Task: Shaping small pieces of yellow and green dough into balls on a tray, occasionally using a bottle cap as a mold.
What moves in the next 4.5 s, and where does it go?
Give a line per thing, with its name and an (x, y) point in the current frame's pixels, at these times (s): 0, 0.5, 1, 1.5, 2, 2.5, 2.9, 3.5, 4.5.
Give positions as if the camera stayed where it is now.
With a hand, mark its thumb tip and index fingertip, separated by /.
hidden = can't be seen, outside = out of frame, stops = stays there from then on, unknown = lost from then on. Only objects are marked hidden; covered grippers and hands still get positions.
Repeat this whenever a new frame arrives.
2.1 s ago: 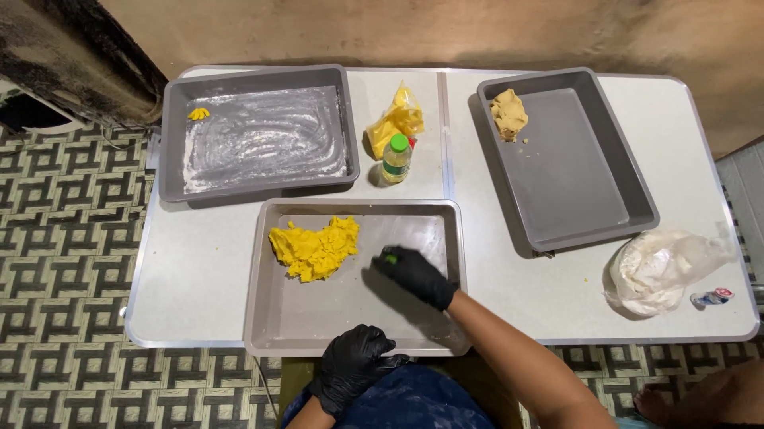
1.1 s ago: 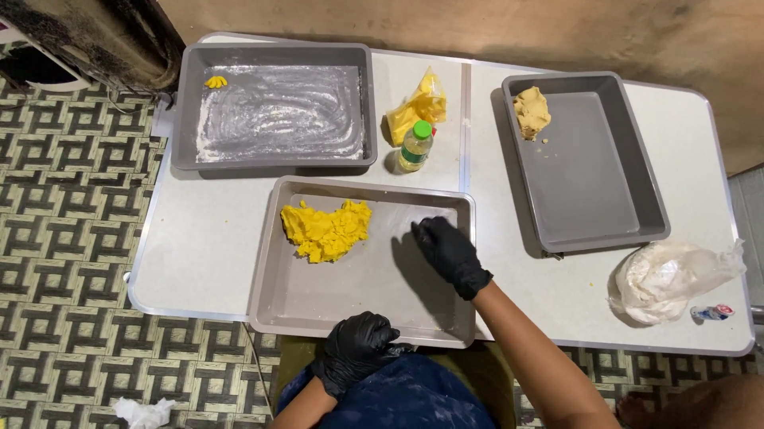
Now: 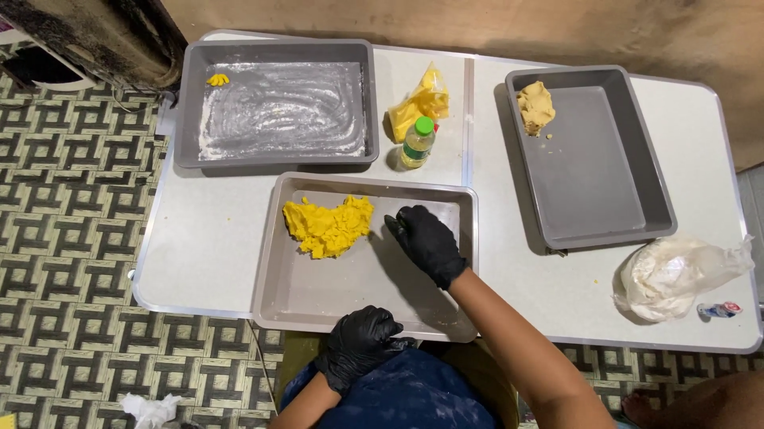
green dough lump: (408, 257) (406, 265) (404, 275) (406, 273) (408, 270) (414, 237) (411, 232) (413, 238) (434, 258)
right hand: (384, 229)/(397, 239) (374, 277)/(388, 283) (392, 249)/(412, 265) (372, 266)/(383, 273) (416, 236)/(416, 230) (400, 243)/(397, 236) (406, 235)/(403, 208) (427, 229)/(405, 213) (447, 256)/(424, 226)

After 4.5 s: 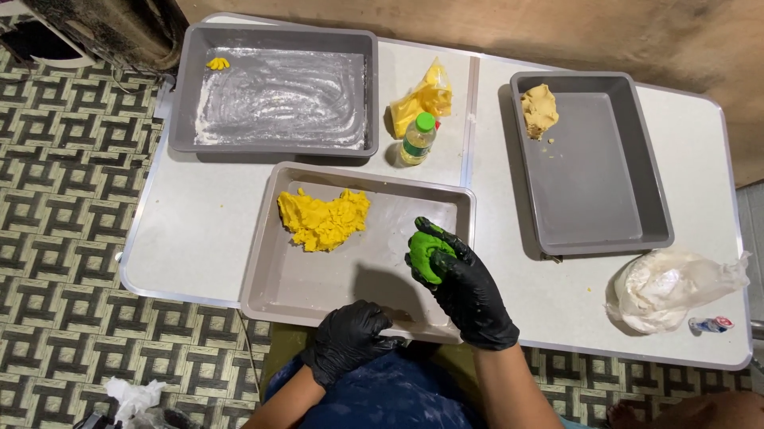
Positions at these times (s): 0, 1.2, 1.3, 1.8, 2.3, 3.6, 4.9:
green dough lump: (427, 256) (395, 267) stops
small oil bottle with green label: (417, 142) (417, 142) (417, 142) (417, 142) (384, 183) (369, 260) (385, 273)
green bottle cap: (425, 120) (425, 120) (425, 120) (425, 120) (417, 160) (461, 267) (419, 274)
left hand: (399, 338)/(396, 317) (403, 339)/(388, 326) (402, 339)/(389, 323) (403, 339)/(387, 327) (394, 259)/(369, 210) (355, 269)/(378, 235) (387, 288)/(398, 246)
right hand: (441, 254)/(420, 222) (418, 287)/(402, 272) (427, 272)/(411, 260) (439, 134)/(442, 116) (405, 168)/(413, 147) (453, 274)/(457, 253) (410, 281)/(417, 260)

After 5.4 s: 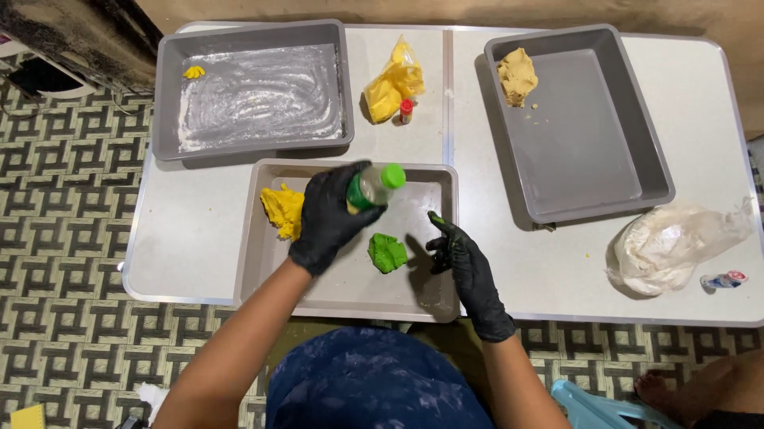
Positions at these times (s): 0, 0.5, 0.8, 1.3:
small oil bottle with green label: (369, 191) (374, 133) stops
green bottle cap: (393, 176) (373, 117) stops
left hand: (388, 213)/(365, 165) (394, 148)/(370, 114) (362, 210)/(345, 185) (355, 307)/(340, 301)
right hand: (450, 235)/(436, 220) (447, 250)/(436, 238) (402, 257)/(404, 234) (391, 248)/(380, 237)

